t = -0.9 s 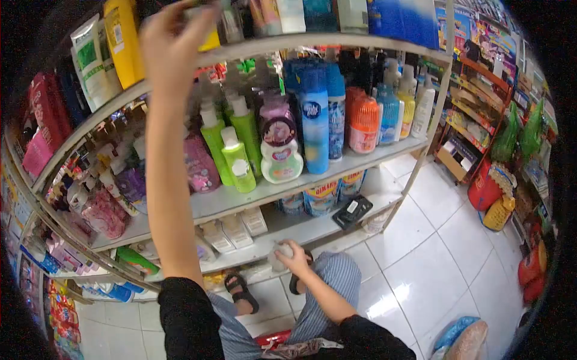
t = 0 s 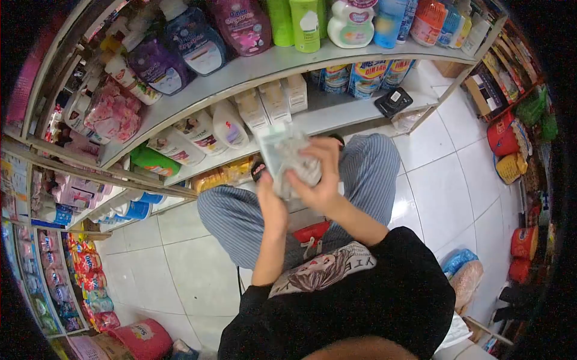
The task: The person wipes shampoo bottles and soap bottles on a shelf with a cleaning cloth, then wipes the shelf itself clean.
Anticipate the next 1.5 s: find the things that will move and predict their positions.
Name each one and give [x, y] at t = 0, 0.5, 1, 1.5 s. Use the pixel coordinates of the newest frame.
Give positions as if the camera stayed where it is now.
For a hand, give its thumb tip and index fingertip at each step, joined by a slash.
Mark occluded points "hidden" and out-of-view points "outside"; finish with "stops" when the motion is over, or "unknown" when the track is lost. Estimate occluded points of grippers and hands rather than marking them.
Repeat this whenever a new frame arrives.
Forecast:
gray cleaning cloth: [298, 164] [283, 175] [282, 169] [290, 182]
pale green and white toiletry tube: [278, 155] [273, 181] [293, 198] [294, 200]
left hand: [261, 172]/[276, 162] [260, 176]/[263, 162] [267, 172]/[282, 160] [262, 181]/[279, 166]
right hand: [295, 171]/[311, 150] [273, 184]/[287, 159] [275, 172]/[279, 145] [282, 184]/[289, 167]

